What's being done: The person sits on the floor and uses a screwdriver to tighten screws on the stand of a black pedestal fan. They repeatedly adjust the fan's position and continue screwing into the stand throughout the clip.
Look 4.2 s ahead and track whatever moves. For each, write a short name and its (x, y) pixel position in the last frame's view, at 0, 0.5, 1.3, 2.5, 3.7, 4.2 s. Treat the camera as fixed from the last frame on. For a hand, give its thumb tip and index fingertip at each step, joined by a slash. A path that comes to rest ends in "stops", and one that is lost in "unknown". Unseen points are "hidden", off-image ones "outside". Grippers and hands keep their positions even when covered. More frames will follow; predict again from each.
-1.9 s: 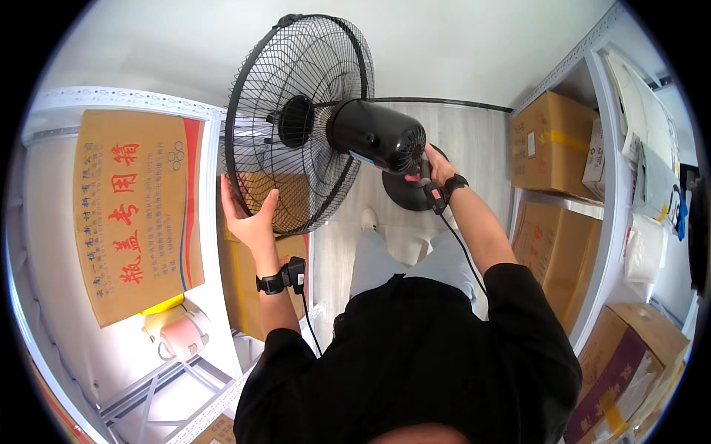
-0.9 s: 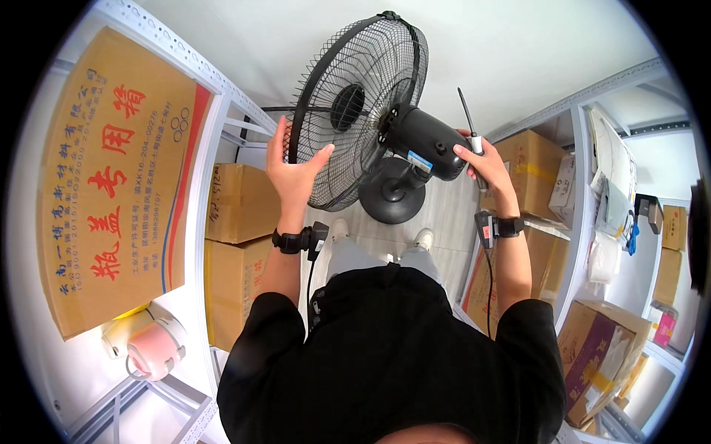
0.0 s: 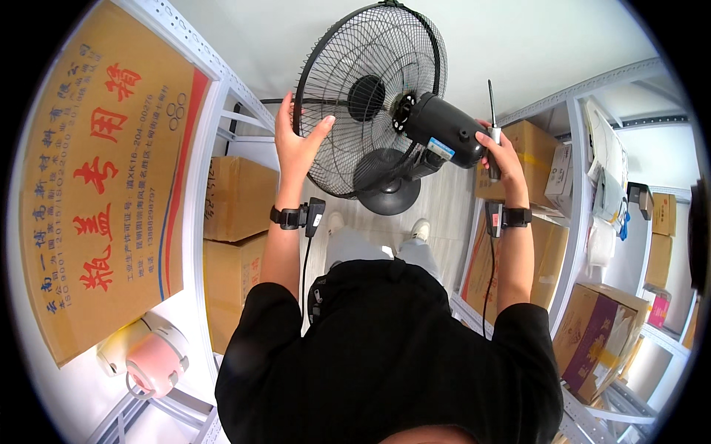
black pedestal fan: (420, 122) (418, 125) (403, 115) (424, 111) (440, 106) (438, 111)
gray and white handled screwdriver: (494, 134) (489, 129) (457, 159) (449, 170) (459, 186) (451, 191)
left hand: (328, 119)/(290, 95) (387, 163)/(384, 155) (438, 166)/(426, 145) (440, 155)/(434, 134) (435, 162)/(433, 134) (439, 163)/(432, 133)
right hand: (478, 133)/(476, 126) (471, 128)/(469, 123) (452, 154)/(447, 146) (442, 170)/(442, 157) (451, 193)/(461, 174) (445, 204)/(453, 192)

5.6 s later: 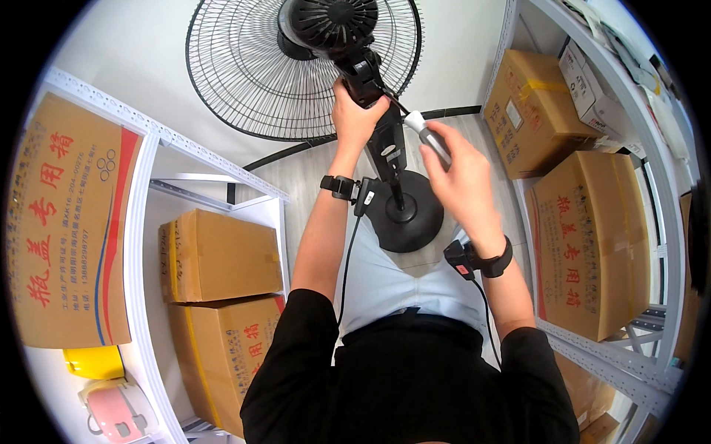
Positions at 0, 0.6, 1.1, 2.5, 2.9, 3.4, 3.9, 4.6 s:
right hand: (426, 151)/(432, 131) (436, 141)/(443, 139) (442, 140)/(457, 132) (437, 151)/(451, 137) (439, 150)/(452, 137) (438, 147)/(457, 127) (433, 155)/(457, 127) (441, 148)/(456, 128)

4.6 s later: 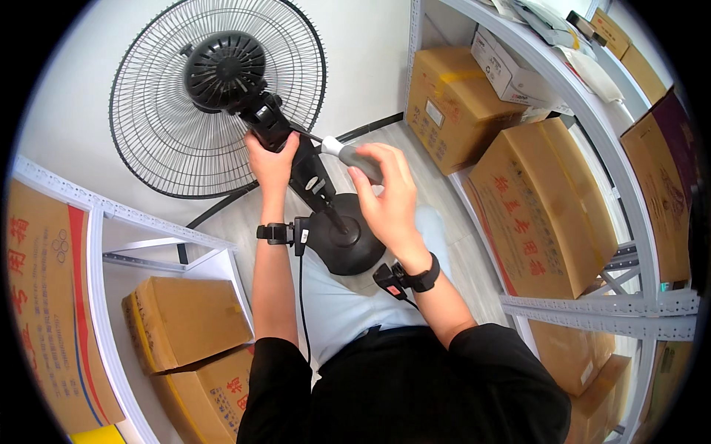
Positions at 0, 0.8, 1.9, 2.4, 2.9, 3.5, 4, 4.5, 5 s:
black pedestal fan: (237, 91) (242, 93) (240, 93) (240, 93) (240, 93) (240, 93) (243, 90) (243, 92) (244, 104)
gray and white handled screwdriver: (332, 147) (332, 151) (328, 154) (333, 154) (342, 157) (360, 167) (320, 172) (319, 170) (304, 157)
left hand: (295, 133)/(261, 127) (297, 133)/(259, 126) (301, 131)/(310, 135) (299, 137)/(306, 128) (300, 135)/(308, 126) (273, 154)/(273, 145) (282, 151)/(264, 136) (300, 143)/(269, 141) (297, 135)/(266, 139)
right hand: (353, 172)/(363, 149) (351, 171)/(364, 152) (348, 185)/(356, 159) (355, 179)/(365, 160) (364, 187)/(368, 170) (384, 194)/(391, 176) (347, 196)/(353, 178) (343, 198)/(349, 180) (328, 180)/(332, 161)

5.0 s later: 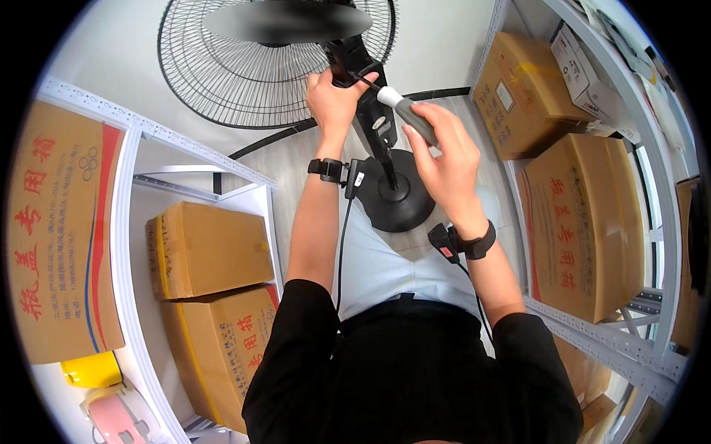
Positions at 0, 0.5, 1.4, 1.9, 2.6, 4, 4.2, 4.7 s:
black pedestal fan: (324, 36) (338, 34) (334, 19) stops
gray and white handled screwdriver: (390, 98) (409, 94) (405, 89) (411, 92) (411, 93) (411, 96) (412, 99) (411, 94)
left hand: (375, 79)/(340, 76) (384, 77)/(349, 72) (357, 79)/(336, 82) (368, 65)/(387, 74) (374, 69)/(386, 78) (381, 69)/(396, 69) stops
right hand: (410, 128)/(420, 109) (431, 120)/(441, 104) (429, 120)/(428, 104) (436, 117)/(453, 105) (439, 120)/(448, 105) (442, 122)/(460, 103) (438, 132)/(458, 110) (445, 118)/(470, 96)

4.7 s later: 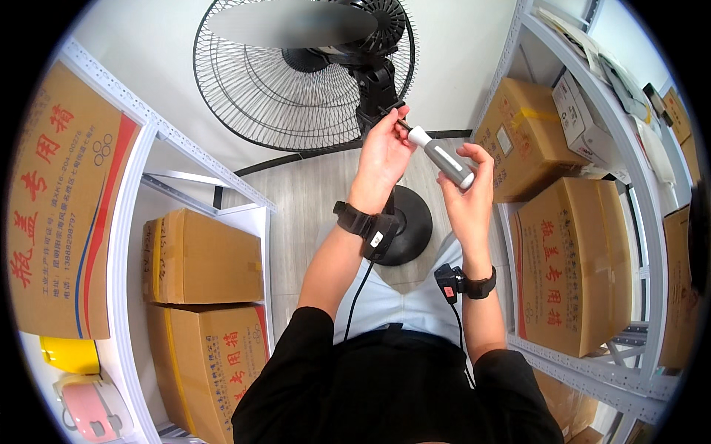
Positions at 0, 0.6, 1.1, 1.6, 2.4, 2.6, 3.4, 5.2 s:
gray and white handled screwdriver: (420, 137) (425, 137) (423, 139) (424, 143) (425, 143) (422, 142) (420, 139) (445, 177)
left hand: (393, 111)/(404, 109) (394, 113)/(405, 110) (393, 110)/(402, 111) (392, 110)/(400, 112) (388, 114)/(399, 109) (387, 112)/(399, 108) (387, 109)/(399, 113) (373, 160)/(376, 152)
right hand: (448, 161)/(472, 142) (452, 159)/(468, 151) (449, 164)/(465, 154) (449, 164)/(454, 156) (449, 165)/(454, 157) (442, 168)/(452, 157) (440, 163)/(461, 147) (462, 206)/(464, 196)

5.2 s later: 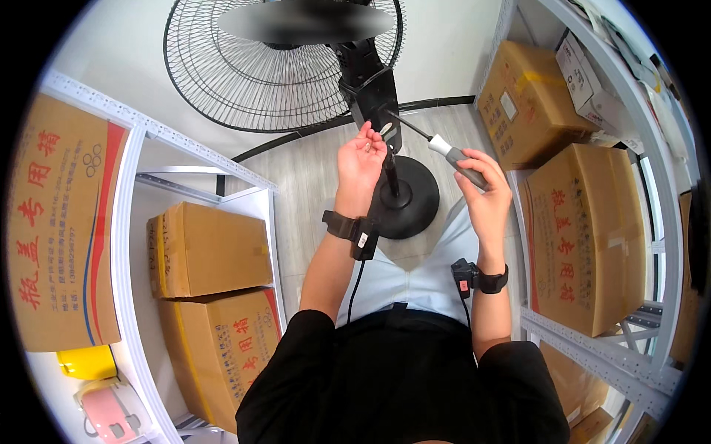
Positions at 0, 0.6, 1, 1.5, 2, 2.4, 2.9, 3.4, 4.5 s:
gray and white handled screwdriver: (440, 145) (415, 149) (403, 149) stops
left hand: (364, 133)/(368, 124) (370, 132)/(354, 116) (372, 126)/(358, 114) (377, 120)/(381, 131) (379, 120)/(390, 131) (382, 119)/(393, 130) (384, 119)/(394, 130) stops
right hand: (461, 176)/(462, 165) (431, 173)/(433, 162) (417, 174)/(424, 161) (432, 157)/(420, 160) (418, 166)/(427, 157) (419, 170)/(433, 154) (422, 171)/(437, 158) (421, 177)/(431, 168) (429, 170)/(441, 158)

